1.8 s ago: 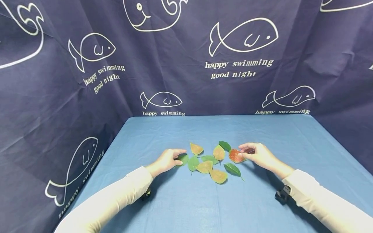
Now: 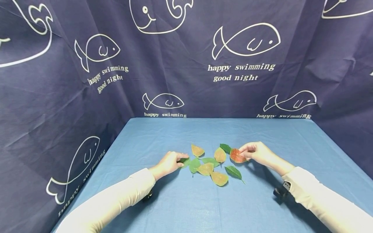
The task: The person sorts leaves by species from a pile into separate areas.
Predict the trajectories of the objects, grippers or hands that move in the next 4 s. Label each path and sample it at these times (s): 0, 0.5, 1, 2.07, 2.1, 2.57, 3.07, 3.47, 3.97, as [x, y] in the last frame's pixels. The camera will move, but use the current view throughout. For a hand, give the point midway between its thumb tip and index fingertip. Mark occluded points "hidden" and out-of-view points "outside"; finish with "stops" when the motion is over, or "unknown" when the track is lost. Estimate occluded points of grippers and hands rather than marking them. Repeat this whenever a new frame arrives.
red-orange leaf: [237, 156] [239, 150] [241, 146] [256, 136] [257, 135] [261, 133] [266, 132] [267, 129] [269, 129]
right hand: [243, 155] [245, 149] [247, 145] [261, 134] [261, 134] [266, 132] [271, 131] [272, 128] [272, 128]

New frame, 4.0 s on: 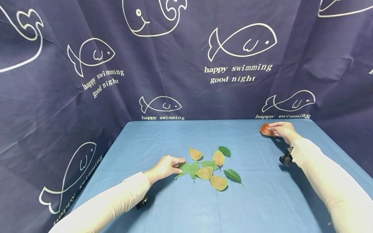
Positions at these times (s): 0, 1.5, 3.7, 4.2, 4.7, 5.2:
right hand: [271, 129] [272, 128] [264, 122] [258, 126] [254, 127] [246, 128]

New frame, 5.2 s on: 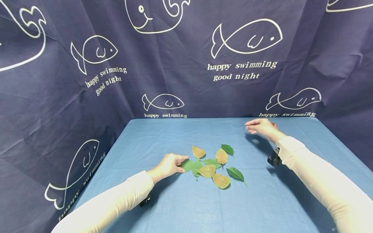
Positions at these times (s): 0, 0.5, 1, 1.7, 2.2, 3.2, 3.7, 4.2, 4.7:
yellow leaf: [207, 171] [207, 171] [207, 171] [207, 171] [207, 171] [206, 171] [207, 171] [207, 166] [207, 163]
right hand: [250, 126] [244, 132] [237, 137] [230, 149] [222, 157] [215, 166] [214, 166] [214, 162] [214, 158]

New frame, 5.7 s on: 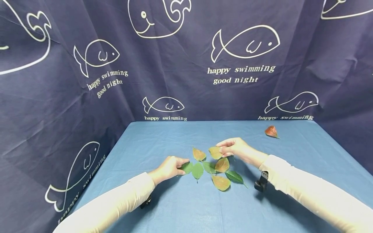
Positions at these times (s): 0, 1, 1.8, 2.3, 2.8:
yellow leaf: [216, 153] [230, 141] [244, 138] [251, 139] [263, 140]
right hand: [222, 149] [238, 139] [252, 136] [258, 136] [272, 137]

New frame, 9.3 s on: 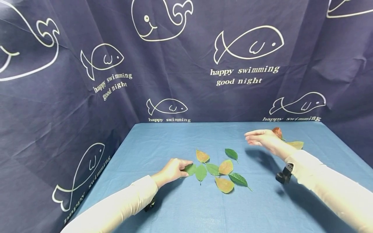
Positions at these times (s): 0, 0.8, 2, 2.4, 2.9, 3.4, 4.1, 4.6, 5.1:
yellow-orange leaf: [226, 167] [226, 167] [226, 167] [226, 167] [226, 167] [226, 167] [223, 164] [224, 161] [227, 157]
right hand: [250, 136] [241, 147] [230, 155] [229, 159] [230, 159] [230, 159] [230, 158] [232, 156] [236, 151]

